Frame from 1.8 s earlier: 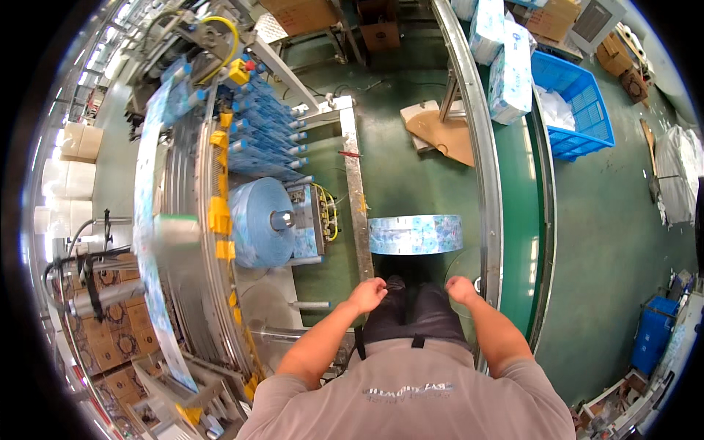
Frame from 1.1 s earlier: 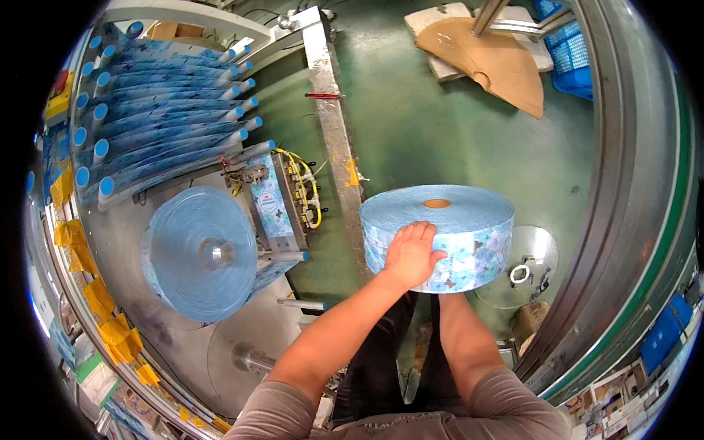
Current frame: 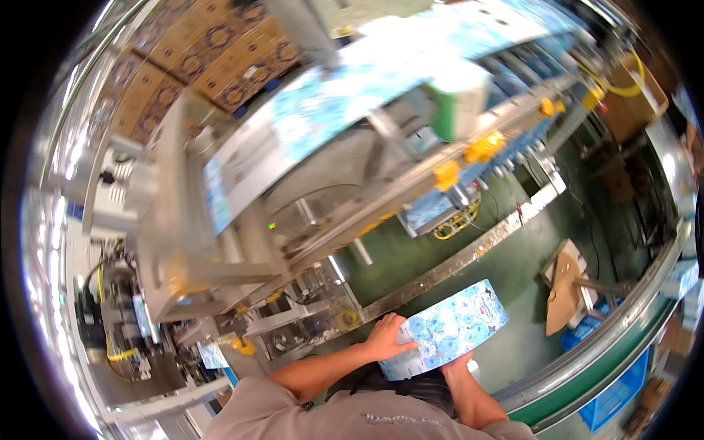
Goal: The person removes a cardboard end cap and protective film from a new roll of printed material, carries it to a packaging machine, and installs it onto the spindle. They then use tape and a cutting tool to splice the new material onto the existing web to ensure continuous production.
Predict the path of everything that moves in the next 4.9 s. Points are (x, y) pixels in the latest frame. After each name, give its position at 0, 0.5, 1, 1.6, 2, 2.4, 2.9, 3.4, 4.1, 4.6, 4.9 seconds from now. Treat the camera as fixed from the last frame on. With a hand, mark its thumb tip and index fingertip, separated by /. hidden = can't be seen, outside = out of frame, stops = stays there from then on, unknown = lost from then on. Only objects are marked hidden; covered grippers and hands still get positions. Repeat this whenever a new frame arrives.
large roll of blue printed film: (443, 330) (395, 308) (368, 296) (377, 291) (352, 271) (336, 257) (336, 257) (336, 257) (336, 257) (303, 224) (305, 222)
left hand: (416, 344)/(406, 322) (357, 340)/(336, 308) (332, 346)/(313, 308) (328, 323)/(319, 301) (331, 313)/(322, 299) (378, 345)/(375, 339) (442, 368)/(446, 368) (453, 385)/(455, 380) (359, 252)/(350, 243) (338, 222)/(330, 217) (323, 229)/(314, 226)
right hand: (474, 332)/(456, 317) (424, 297)/(401, 286) (380, 281)/(358, 279) (360, 275)/(346, 277) (348, 250)/(341, 257) (439, 325)/(449, 318) (532, 330)/(531, 330) (543, 316)/(540, 321) (411, 247)/(404, 238) (373, 201)/(372, 199) (366, 198)/(366, 194)

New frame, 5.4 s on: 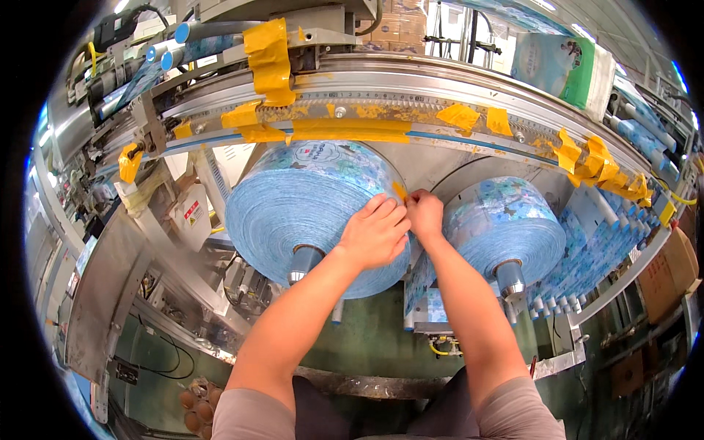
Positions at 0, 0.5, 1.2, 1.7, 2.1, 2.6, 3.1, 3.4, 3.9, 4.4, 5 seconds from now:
strip of yellow tape: (399, 191) (421, 208) (405, 343) (392, 358) (387, 357) (398, 339) (392, 348) (388, 357) (392, 345) (398, 345) (348, 329)
strip of blue printed film: hidden hidden (328, 348) (332, 340) (311, 345) (359, 318) (331, 334) (330, 327) (337, 327) (356, 320) (311, 339)
left hand: (403, 239)/(404, 225) (397, 243)/(400, 229) (384, 354)/(382, 349) (365, 375)/(376, 373) (376, 380)/(349, 341) (366, 348)/(369, 345) (374, 358)/(373, 352) (353, 344)/(356, 345) (338, 344)/(335, 340) (379, 354)/(383, 340) (340, 351)/(346, 341)
right hand: (411, 197)/(412, 198) (422, 220)/(422, 221) (416, 353)/(401, 343) (393, 345)/(396, 352) (391, 343)/(390, 351) (409, 328)/(400, 341) (401, 335)/(396, 350) (395, 352)/(399, 361) (404, 336)/(399, 342) (405, 331)/(393, 340) (475, 323)/(466, 326)

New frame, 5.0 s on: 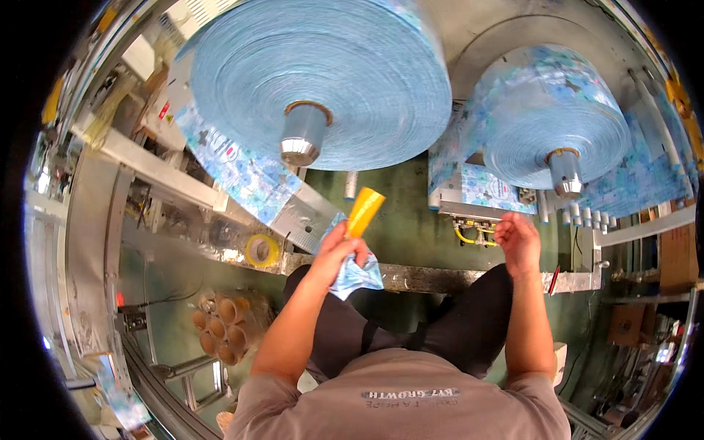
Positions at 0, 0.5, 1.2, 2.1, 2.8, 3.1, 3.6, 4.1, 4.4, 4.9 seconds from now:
strip of yellow tape: (364, 211) (343, 204) (308, 179) (293, 156) (291, 169) (293, 167) stops
red utility knife: (553, 280) (551, 274) (551, 270) (420, 195) (296, 168) (310, 174) (350, 193) (328, 188) (301, 180) (288, 182)
strip of blue printed film: (319, 229) (335, 238) (338, 246) (333, 225) (315, 239) (318, 242) (324, 235) (325, 231) stops
left hand: (355, 241)/(362, 227) (331, 245)/(330, 226) (309, 215)/(338, 201) (312, 181)/(333, 165) (298, 187)/(326, 180) (307, 194)/(319, 184) (315, 186)/(312, 175) (293, 184)/(311, 188) stops
right hand: (516, 215)/(505, 216) (547, 283)/(552, 286) (550, 275)/(546, 276) (428, 185)/(418, 160) (339, 172)/(316, 154) (351, 174)/(324, 161) (381, 218)/(354, 178) (372, 193)/(365, 163) (355, 175)/(347, 156) (353, 177)/(340, 159)

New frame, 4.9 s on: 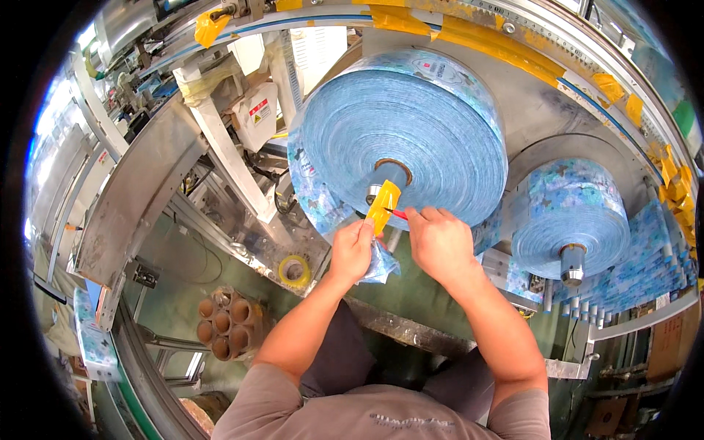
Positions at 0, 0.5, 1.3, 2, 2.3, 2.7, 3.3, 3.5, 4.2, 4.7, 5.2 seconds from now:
red utility knife: (399, 214) (423, 254) (477, 272) (433, 351) (465, 286) (442, 301) (436, 317) (451, 322) (428, 329) (385, 319) (373, 322)
strip of blue printed film: (381, 264) (350, 275) (359, 289) (358, 235) (312, 276) (360, 333) (311, 365) (332, 359) (356, 357) (364, 352) (362, 352)
left hand: (369, 220)/(380, 231) (357, 243)/(354, 257) (361, 286)/(362, 273) (253, 283)/(300, 226) (228, 304)/(264, 242) (307, 417)/(351, 392) (274, 413)/(263, 414) (273, 411)/(265, 407) (370, 371)/(371, 343) (362, 329)/(366, 299) (357, 326)/(368, 302)
right hand: (421, 230)/(415, 214) (438, 261)/(440, 262) (464, 265)/(470, 269) (420, 343)/(429, 334) (453, 290)/(457, 292) (437, 306)/(445, 305) (438, 323)/(446, 319) (452, 327)/(458, 325) (434, 335)/(435, 331) (391, 323)/(391, 318) (380, 326)/(376, 318)

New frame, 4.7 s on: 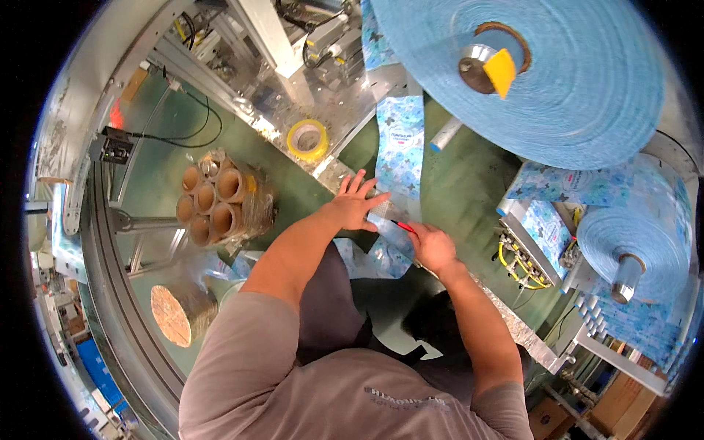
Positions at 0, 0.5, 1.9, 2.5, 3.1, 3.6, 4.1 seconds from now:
red utility knife: (406, 228) (389, 226) (384, 221) (399, 229) (408, 237) (427, 249) (453, 266)
right hand: (412, 235)/(413, 228) (396, 234)/(395, 222) (394, 234)/(388, 219) (409, 242)/(403, 227) (418, 252)/(412, 236) (435, 261)/(431, 248) (411, 260)/(414, 241)

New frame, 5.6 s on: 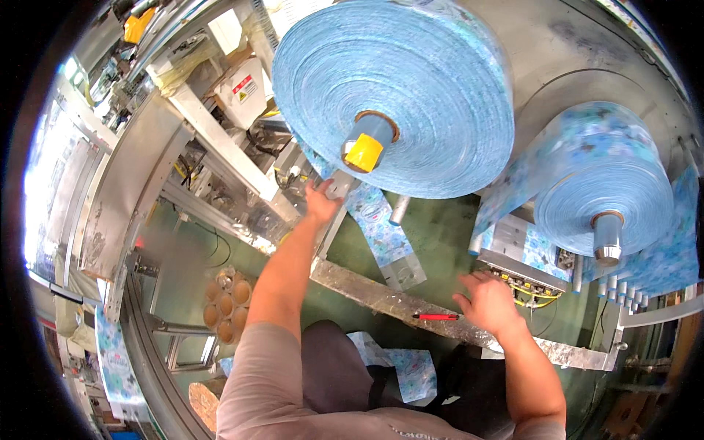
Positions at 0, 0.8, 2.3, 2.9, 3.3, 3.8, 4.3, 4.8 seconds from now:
large roll of blue printed film: (394, 99) (394, 99) (387, 107) (401, 99) (380, 99) (378, 105) stops
left hand: (342, 199)/(329, 183) (375, 282)/(362, 260) (248, 182)/(242, 169) (309, 207)/(310, 204) (291, 200)/(305, 196) (311, 225)/(314, 217) (334, 281)/(332, 267) (370, 281)/(352, 261)
right hand: (460, 298)/(464, 280) (485, 255)/(484, 239) (450, 126)/(483, 91) (460, 144)/(495, 106) (443, 149)/(480, 92) (354, 307)/(375, 278) (361, 278)/(368, 260) (375, 276)/(382, 265)

